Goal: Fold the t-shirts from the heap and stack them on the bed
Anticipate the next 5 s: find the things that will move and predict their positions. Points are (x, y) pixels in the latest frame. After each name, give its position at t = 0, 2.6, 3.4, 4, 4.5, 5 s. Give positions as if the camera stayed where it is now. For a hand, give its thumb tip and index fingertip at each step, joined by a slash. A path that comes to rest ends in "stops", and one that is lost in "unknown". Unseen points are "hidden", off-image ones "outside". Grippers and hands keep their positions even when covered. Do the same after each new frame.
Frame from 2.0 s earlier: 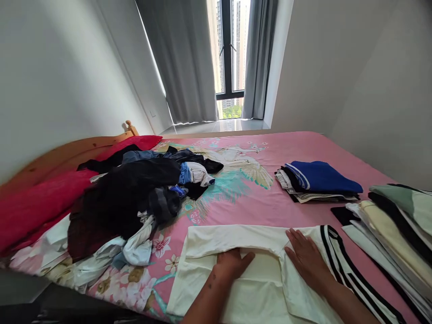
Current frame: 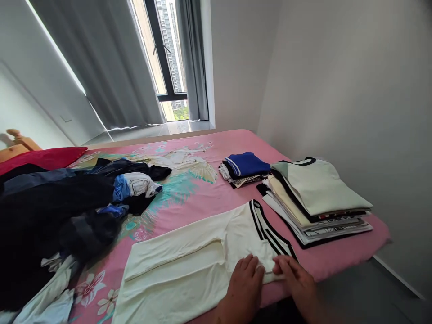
white t-shirt with black collar and shoulder stripes: (213, 265) (216, 247) (223, 245) (226, 233) (223, 233) (224, 236)
left hand: (260, 283)/(267, 272) (257, 253)/(255, 239) (233, 231)/(241, 221) (244, 214)/(247, 206) (250, 216)/(250, 205) (252, 218)/(250, 204)
right hand: (279, 260)/(272, 262) (248, 221)/(242, 212) (256, 211)/(248, 204) (257, 198)/(253, 204) (255, 197)/(253, 200) (244, 207)/(246, 199)

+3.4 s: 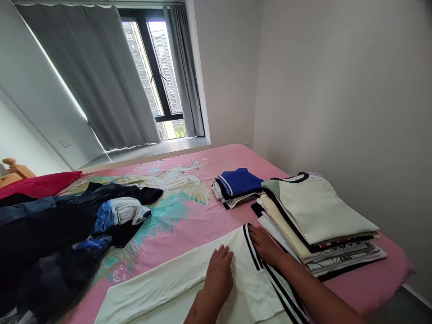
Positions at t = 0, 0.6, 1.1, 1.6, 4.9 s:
white t-shirt with black collar and shoulder stripes: (213, 288) (218, 268) (214, 268) (215, 273) (234, 263)
left hand: (224, 268)/(234, 253) (238, 244)/(241, 233) (245, 246)/(244, 232) (247, 248)/(244, 230) (229, 223)/(231, 224)
right hand: (251, 240)/(242, 231) (251, 224)/(248, 231) (250, 221)/(248, 225) (238, 235)/(241, 224) (285, 274)/(277, 274)

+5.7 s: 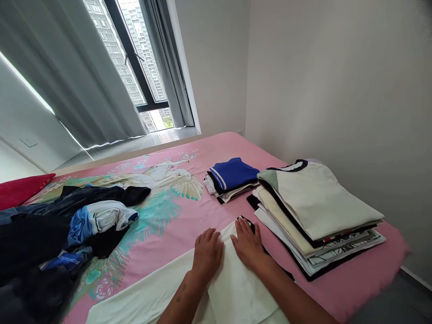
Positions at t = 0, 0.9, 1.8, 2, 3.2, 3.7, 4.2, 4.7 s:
white t-shirt with black collar and shoulder stripes: (206, 286) outside outside outside outside outside outside outside
left hand: (219, 243)/(220, 235) outside outside outside outside unknown
right hand: (232, 234)/(236, 220) outside outside outside outside outside unknown

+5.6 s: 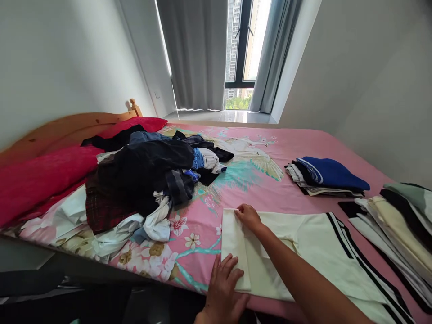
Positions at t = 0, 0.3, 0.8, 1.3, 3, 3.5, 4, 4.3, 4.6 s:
white t-shirt with black collar and shoulder stripes: (304, 259) (305, 262) (302, 260) (303, 259) (350, 249) (349, 248) (351, 249) (344, 248) (348, 253)
left hand: (244, 297)/(244, 277) (239, 291)/(244, 281) (235, 285)/(240, 276) (217, 267)/(222, 250) (359, 250)/(346, 229) (360, 249)/(346, 229) (361, 247)/(347, 230) (377, 268)/(353, 234) (389, 283)/(375, 250)
right hand: (238, 211)/(238, 210) (240, 211)/(239, 210) (240, 213)/(240, 206) (223, 225)/(226, 213) unknown

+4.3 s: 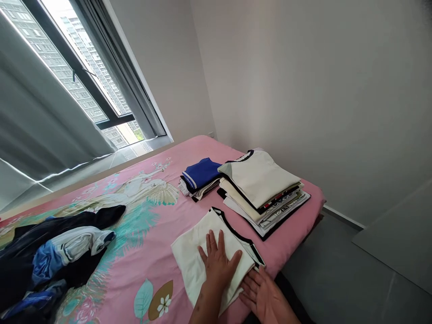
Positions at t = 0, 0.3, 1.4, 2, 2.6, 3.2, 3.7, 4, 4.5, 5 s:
white t-shirt with black collar and shoulder stripes: (213, 257) (215, 260) (213, 271) (214, 272) (168, 255) (159, 249) (165, 274) stops
left hand: (237, 251)/(221, 231) (243, 259)/(230, 237) (232, 311)/(216, 277) outside/(189, 312) (130, 287)/(132, 287) (135, 298)/(140, 288) outside (157, 311)/(162, 285) (169, 317)/(166, 289) outside/(159, 298)
right hand: (263, 263)/(244, 264) (267, 280)/(257, 275) (191, 285)/(181, 272) (183, 257)/(173, 248) (166, 213)/(165, 213) (193, 243)/(187, 246) (208, 266)/(201, 269) (178, 280)/(170, 275) (183, 301)/(175, 281) (204, 281)/(184, 273)

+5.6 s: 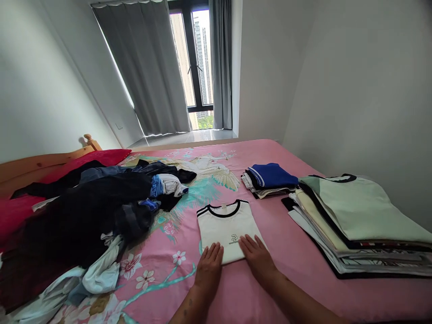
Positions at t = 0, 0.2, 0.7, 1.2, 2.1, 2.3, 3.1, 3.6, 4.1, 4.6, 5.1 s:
left hand: (213, 261)/(224, 247) (200, 273)/(213, 256) (223, 244)/(217, 230) (213, 225)/(201, 218) (201, 209)/(200, 206) (215, 214)/(215, 206) (223, 220)/(227, 210) (223, 221)/(228, 213) (221, 222)/(223, 212) (222, 220)/(224, 210) (221, 221)/(223, 207)
right hand: (252, 252)/(239, 241) (278, 262)/(260, 246) (239, 238)/(239, 225) (244, 220)/(248, 211) (245, 201)/(243, 197) (232, 205)/(228, 198) (229, 215)/(223, 216) (228, 210)/(225, 211) (230, 207)/(228, 209) (224, 218)/(221, 211) (228, 215)/(225, 206)

